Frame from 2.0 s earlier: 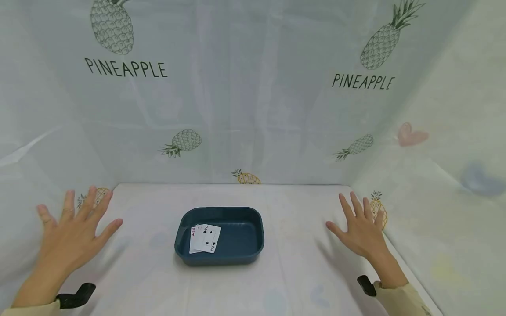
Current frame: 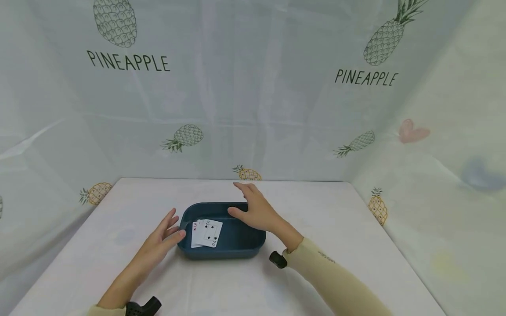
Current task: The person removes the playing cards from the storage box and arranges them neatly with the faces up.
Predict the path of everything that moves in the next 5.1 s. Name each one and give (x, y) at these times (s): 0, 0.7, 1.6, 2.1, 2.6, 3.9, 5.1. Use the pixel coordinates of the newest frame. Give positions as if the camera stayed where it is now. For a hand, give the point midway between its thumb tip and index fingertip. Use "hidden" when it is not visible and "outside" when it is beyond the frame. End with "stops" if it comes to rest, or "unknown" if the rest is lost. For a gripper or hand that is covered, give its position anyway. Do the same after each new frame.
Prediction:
black two playing card: (211, 233) (211, 233) (211, 231) (213, 231) (217, 231) (277, 203) (279, 222)
left hand: (178, 221) (185, 233) unknown
right hand: (231, 197) (214, 215) (208, 233) (211, 234) (213, 235) (277, 206) (281, 225)

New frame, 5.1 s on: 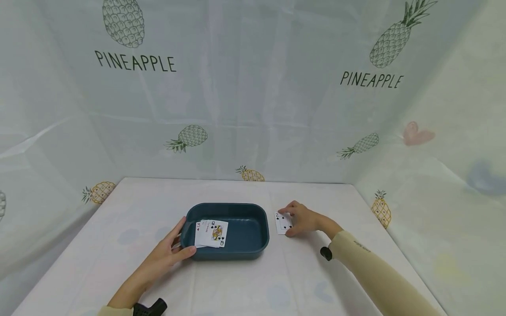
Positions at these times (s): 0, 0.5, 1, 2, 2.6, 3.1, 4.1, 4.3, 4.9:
right hand: (284, 227) (284, 226) (284, 227) (268, 207) (229, 214) (216, 225) (216, 235) (218, 236) (223, 232)

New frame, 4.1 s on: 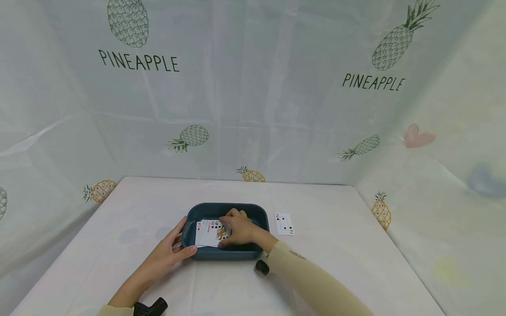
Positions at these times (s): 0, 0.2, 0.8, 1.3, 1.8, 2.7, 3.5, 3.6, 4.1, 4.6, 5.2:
black queen playing card: (221, 233) (223, 233) (227, 228) (246, 214) (276, 207) (301, 219) (300, 224) stops
right hand: (217, 235) (219, 236) (224, 232) (243, 216) (276, 211) (303, 221) (301, 229) (301, 229) (301, 229) (300, 228) (281, 210)

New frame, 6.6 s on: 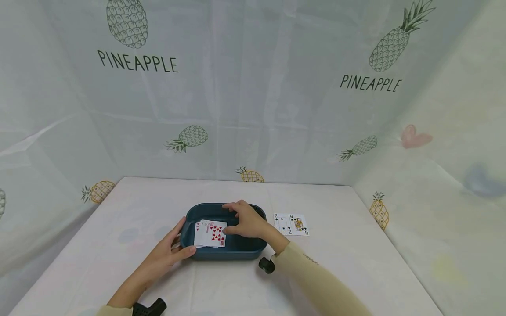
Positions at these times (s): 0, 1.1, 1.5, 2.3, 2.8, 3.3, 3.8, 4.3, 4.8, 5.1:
ten of hearts playing card: (217, 233) (217, 233) (218, 233) (226, 226) (238, 222) (266, 216) (296, 216) (313, 221) stops
right hand: (223, 221) (212, 236) (213, 236) (222, 230) (235, 224) (263, 218) (296, 219) (315, 225) (315, 229) (315, 229)

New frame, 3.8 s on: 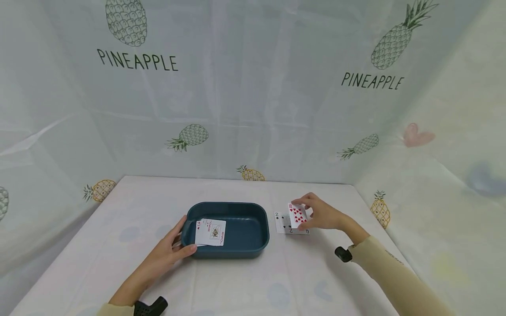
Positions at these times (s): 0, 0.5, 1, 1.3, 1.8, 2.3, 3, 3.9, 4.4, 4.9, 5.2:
ten of hearts playing card: (297, 215) (314, 220) (314, 223) stops
right hand: (297, 218) (316, 224) (316, 228) (316, 228) (315, 228) (309, 216) (273, 206) (221, 220) (215, 231) (211, 234) (212, 234)

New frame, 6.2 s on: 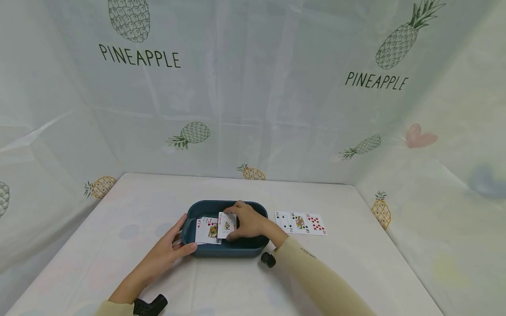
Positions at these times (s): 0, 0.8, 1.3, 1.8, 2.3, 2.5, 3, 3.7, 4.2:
joker playing card: (227, 226) (258, 210) (289, 212) (320, 219) (330, 222) (331, 223) stops
right hand: (224, 228) (256, 212) (289, 215) (322, 223) (333, 226) (333, 227) (334, 229) (333, 229) (324, 216)

